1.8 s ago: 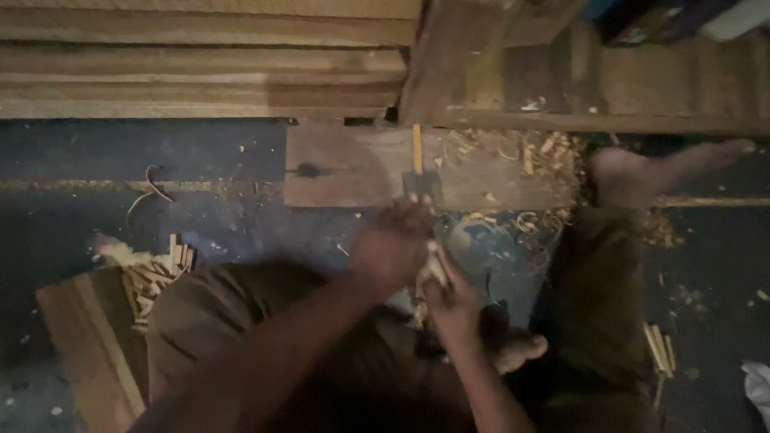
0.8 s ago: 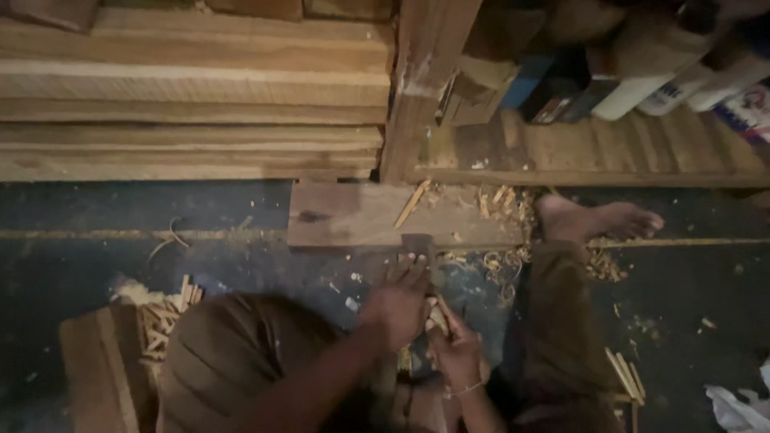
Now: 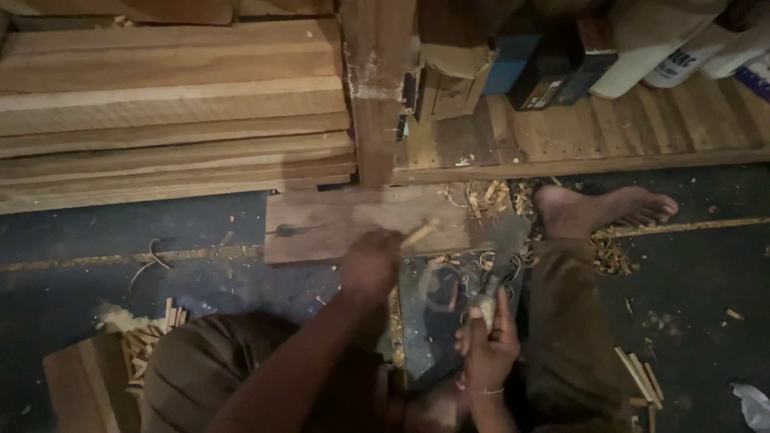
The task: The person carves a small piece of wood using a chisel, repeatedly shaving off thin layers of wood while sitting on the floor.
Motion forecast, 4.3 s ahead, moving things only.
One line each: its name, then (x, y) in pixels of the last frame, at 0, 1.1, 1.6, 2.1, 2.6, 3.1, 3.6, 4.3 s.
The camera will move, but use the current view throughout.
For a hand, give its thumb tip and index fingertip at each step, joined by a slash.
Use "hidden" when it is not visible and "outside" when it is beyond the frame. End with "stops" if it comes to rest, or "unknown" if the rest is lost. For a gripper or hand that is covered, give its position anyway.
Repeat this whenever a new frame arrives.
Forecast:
wide-blade chisel with wooden handle: (496, 277) (464, 282) (474, 284) (421, 293) (402, 300) (402, 299) (393, 283) (400, 309)
small thin wooden stick: (413, 238) (404, 238) (401, 226) (381, 208) stops
left hand: (397, 255)/(408, 237) (395, 265)/(391, 254) (399, 242)/(392, 233) (386, 215)/(355, 203) (388, 217)/(357, 213) (385, 219)/(362, 213) (392, 297)/(392, 262) (406, 313)/(401, 279)
right hand: (474, 311)/(500, 288) (463, 314)/(476, 290) (464, 315)/(481, 291) (421, 331)/(433, 302) (404, 334)/(413, 307) (403, 333)/(413, 306) (396, 319)/(406, 291) (403, 341)/(415, 309)

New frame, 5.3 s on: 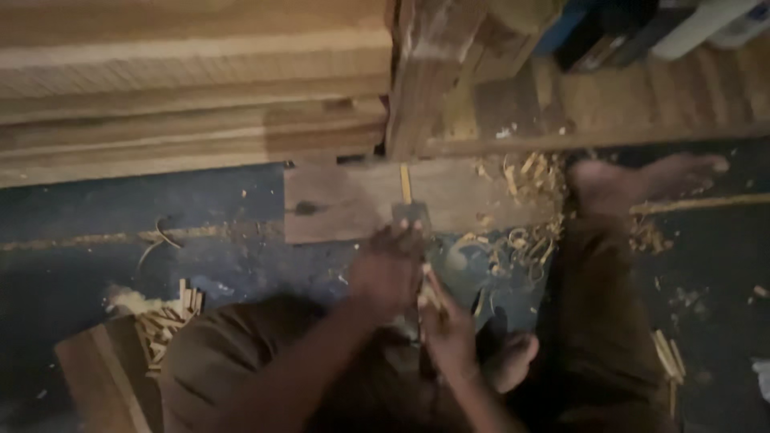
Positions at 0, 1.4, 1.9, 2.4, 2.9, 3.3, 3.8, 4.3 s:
wide-blade chisel with wooden handle: (421, 265) (422, 264) (417, 235) (428, 281) (423, 242) (420, 226) (477, 267) (445, 281)
left hand: (420, 275)/(423, 237) (430, 265)/(423, 233) (424, 232)/(422, 203) (435, 284)/(427, 250) (422, 253)/(422, 214) (420, 224)/(420, 196) (417, 202)/(404, 193) (406, 223)/(389, 186)
right hand: (419, 283)/(429, 254) (428, 294)/(437, 264) (422, 265)/(433, 233) (432, 318)/(442, 285) (423, 280)/(432, 250) (417, 256)/(427, 227) (484, 303)/(484, 278) (445, 315)/(456, 286)

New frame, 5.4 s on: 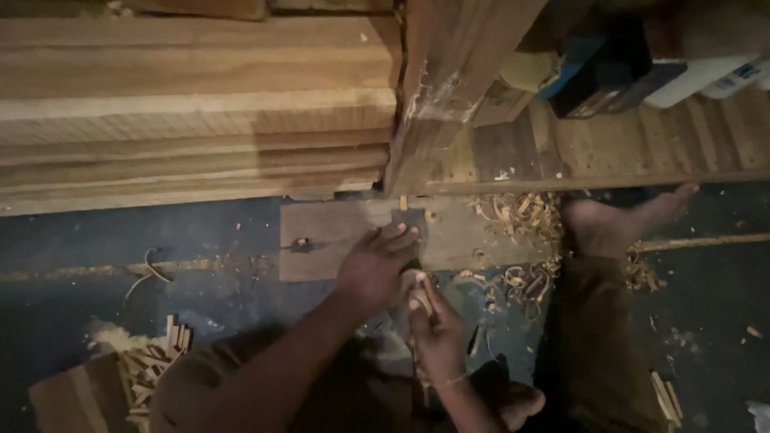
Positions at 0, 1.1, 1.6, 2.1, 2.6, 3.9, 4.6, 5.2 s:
wide-blade chisel with wooden handle: (414, 273) (414, 298) (416, 250) (440, 310) (419, 288) (451, 310) (424, 315) (414, 258)
left hand: (417, 273)/(417, 239) (422, 304)/(415, 268) (417, 261)/(416, 229) (435, 330)/(430, 285) (420, 295)/(422, 261) (399, 217)/(384, 206) (412, 239)/(405, 222) (411, 265)/(416, 240)
right hand: (414, 305)/(421, 276) (414, 329)/(425, 299) (415, 286)/(423, 263) (443, 345)/(453, 314) (420, 311)/(429, 285) (447, 345)/(462, 311) (422, 354)/(434, 320) (415, 296)/(426, 264)

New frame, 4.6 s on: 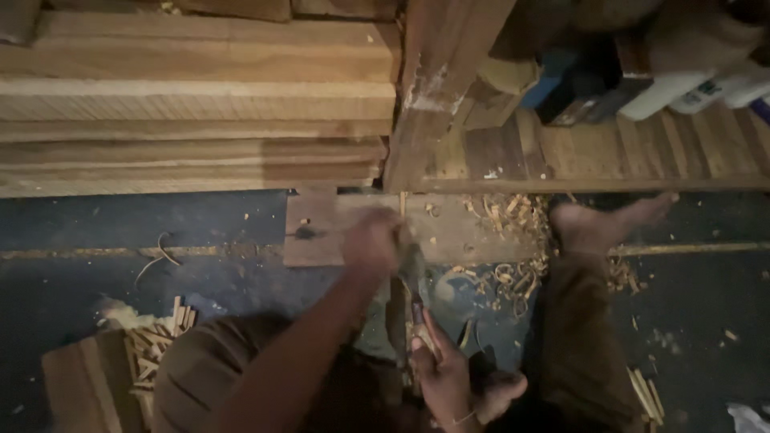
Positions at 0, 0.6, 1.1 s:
wide-blade chisel with wooden handle: (416, 306) (408, 251) (428, 312)
left hand: (406, 232)/(400, 217) (404, 257)/(410, 235) (429, 315)/(429, 285)
right hand: (414, 342)/(425, 311) (408, 285)/(419, 257) (428, 344)/(439, 312)

